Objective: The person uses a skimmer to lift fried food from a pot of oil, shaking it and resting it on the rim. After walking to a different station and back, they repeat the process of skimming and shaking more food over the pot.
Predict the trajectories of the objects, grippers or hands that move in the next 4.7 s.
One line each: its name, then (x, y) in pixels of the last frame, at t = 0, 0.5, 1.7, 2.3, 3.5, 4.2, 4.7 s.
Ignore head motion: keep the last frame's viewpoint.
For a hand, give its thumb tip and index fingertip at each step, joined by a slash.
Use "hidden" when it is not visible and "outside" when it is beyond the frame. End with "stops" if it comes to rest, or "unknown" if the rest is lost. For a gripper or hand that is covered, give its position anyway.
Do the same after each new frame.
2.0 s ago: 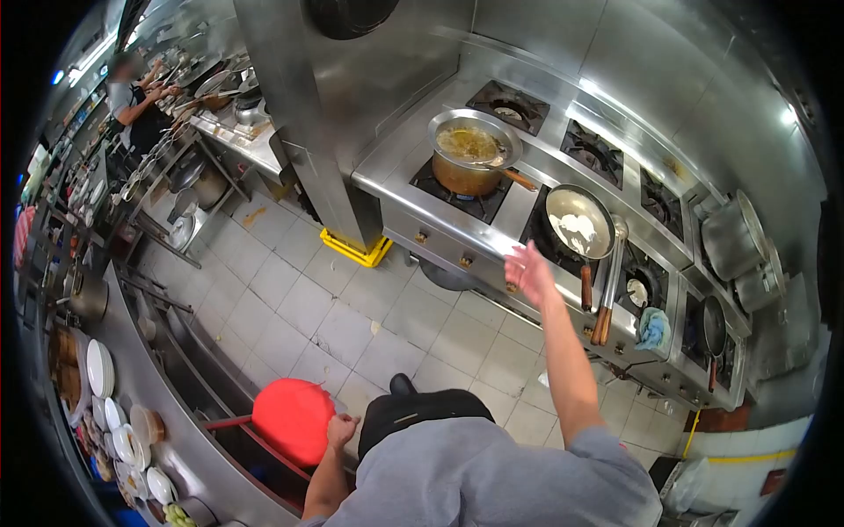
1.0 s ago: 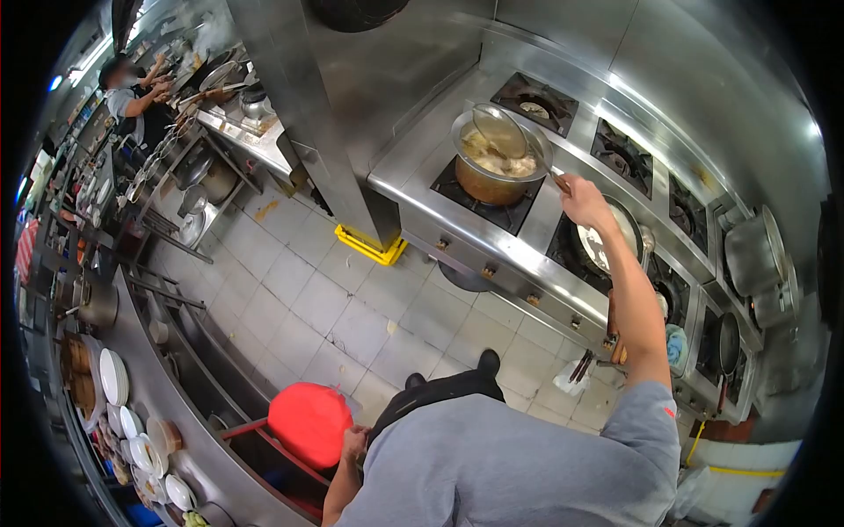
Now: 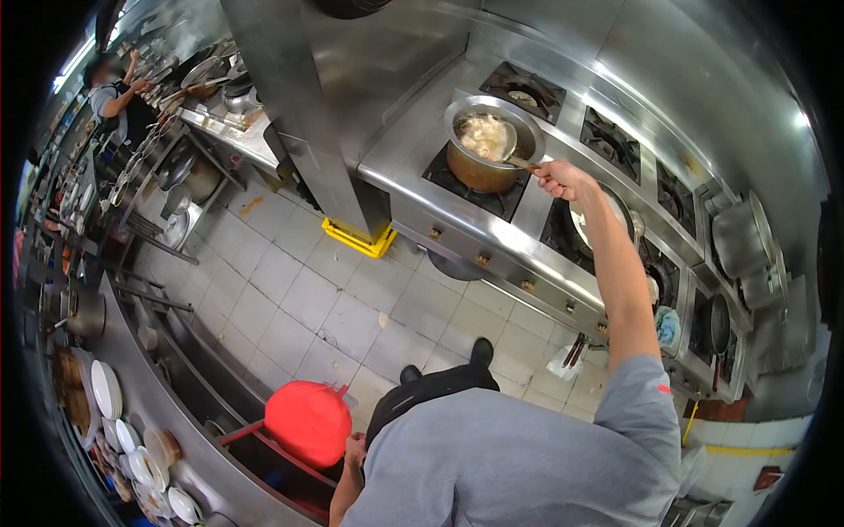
wire mesh skimmer with wooden handle: (501, 150) (502, 141) (514, 127) (511, 144) (507, 149) (510, 141) (511, 126)
right hand: (539, 172)/(540, 175) (537, 195)/(534, 184) (565, 199)/(559, 169) (555, 153)/(560, 157) (544, 188)/(538, 182) (538, 184)/(539, 173) (549, 184)/(546, 170)

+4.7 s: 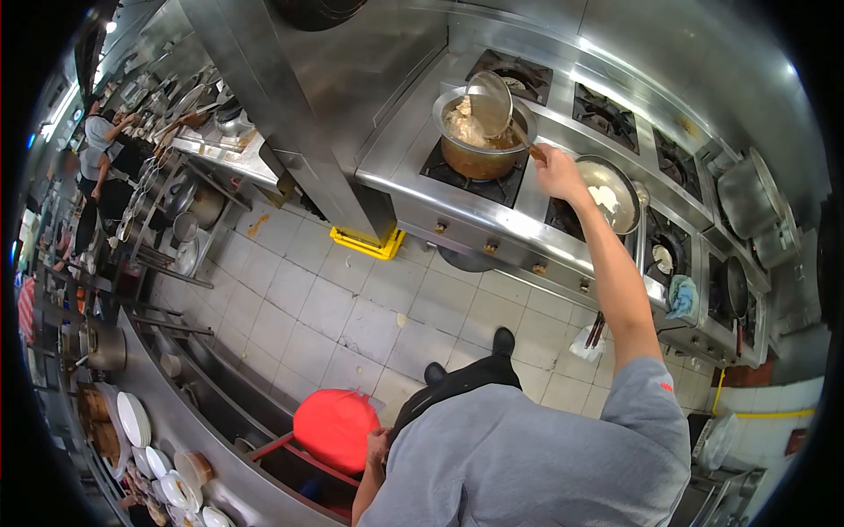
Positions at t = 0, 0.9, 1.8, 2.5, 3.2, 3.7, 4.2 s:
wire mesh skimmer with wooden handle: (496, 111) (512, 124) (504, 115) (500, 126) (497, 145) stops
right hand: (542, 163)/(538, 149) (558, 91)/(552, 85) (569, 105)/(558, 96) (560, 164)/(555, 165) (523, 154)/(524, 155) (500, 262)/(497, 259) (524, 374)/(524, 376)

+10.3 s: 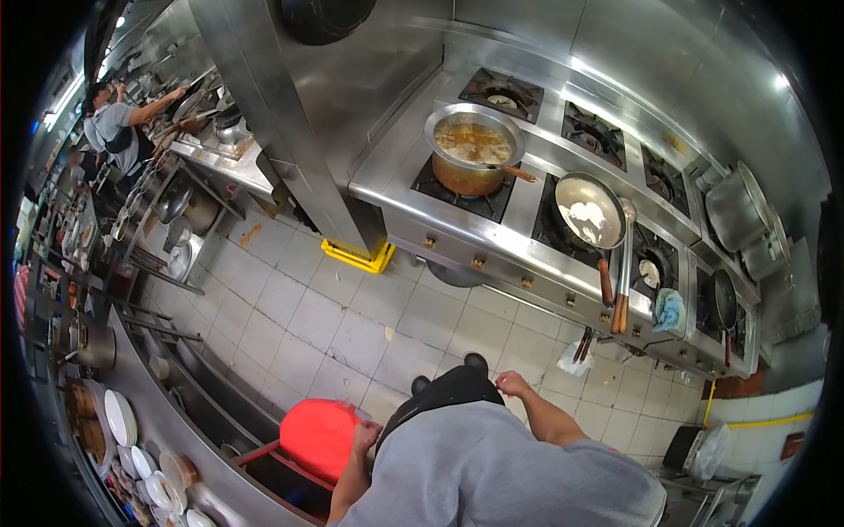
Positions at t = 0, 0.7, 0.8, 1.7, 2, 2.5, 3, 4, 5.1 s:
left hand: (380, 427)/(377, 428) (380, 428)/(378, 429) (381, 428)/(378, 429) (383, 428)/(380, 430) (382, 428)/(379, 430) (382, 428)/(379, 430) (383, 430)/(380, 431) (383, 429)/(380, 429) (400, 429)/(399, 431)
right hand: (499, 385)/(497, 385) (499, 385)/(497, 386) (499, 386)/(497, 386) (498, 383)/(498, 384) (499, 384)/(499, 385) (499, 383)/(498, 384) (500, 385)/(499, 385) (500, 385)/(499, 386) (506, 166)/(504, 167)

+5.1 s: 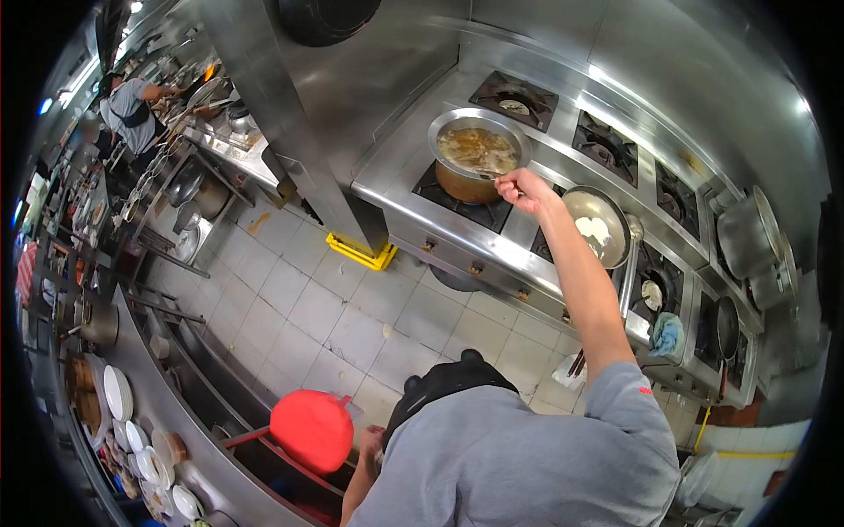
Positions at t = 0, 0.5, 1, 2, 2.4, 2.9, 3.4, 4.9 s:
wire mesh skimmer with wooden handle: (485, 173) (491, 142) (499, 148) (489, 157) (493, 152) (493, 143) (490, 135) (485, 162)
left hand: (383, 429)/(383, 430) (400, 415)/(398, 417) (407, 417)/(406, 418) (402, 422)/(401, 423) (403, 424)/(402, 425) stops
right hand: (503, 179)/(501, 179) (558, 188)/(550, 172) (559, 169)/(548, 158) (553, 183)/(545, 182) (553, 184)/(547, 177) (557, 181)/(552, 171) (576, 180)/(569, 164) (546, 184)/(538, 182)

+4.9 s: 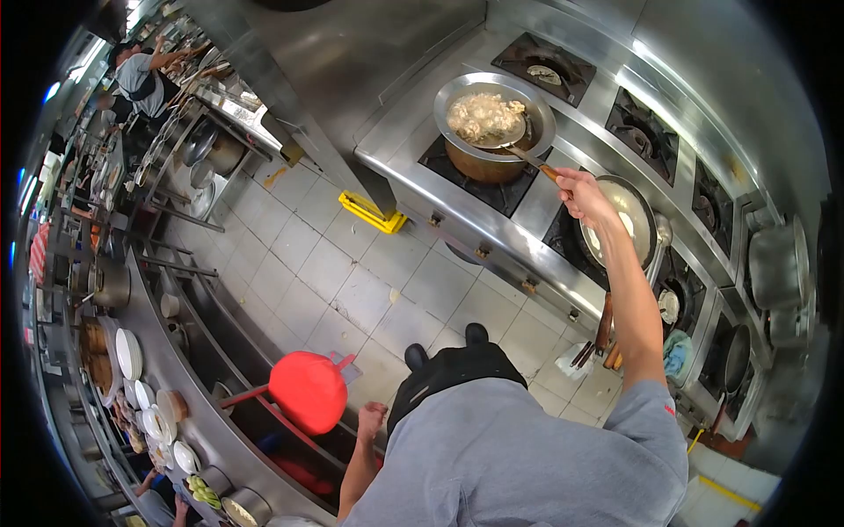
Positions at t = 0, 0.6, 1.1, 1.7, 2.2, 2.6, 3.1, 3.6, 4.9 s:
wire mesh skimmer with wooden handle: (501, 136) (503, 135) (502, 135) (502, 122) (509, 108) (508, 110) (503, 140) (502, 135) (501, 131)
batch of fried food pieces: (483, 116) (486, 112) (484, 112) (474, 121) (480, 134) (480, 134) (472, 127) (482, 119) (490, 108)
right hand: (562, 179)/(554, 174) (563, 185)/(556, 176) (562, 184)/(557, 174) (558, 192)/(557, 176) (596, 188)/(582, 156) (568, 153)/(557, 133) (573, 144)/(575, 151) (571, 156)/(570, 165) (563, 202)/(557, 193)

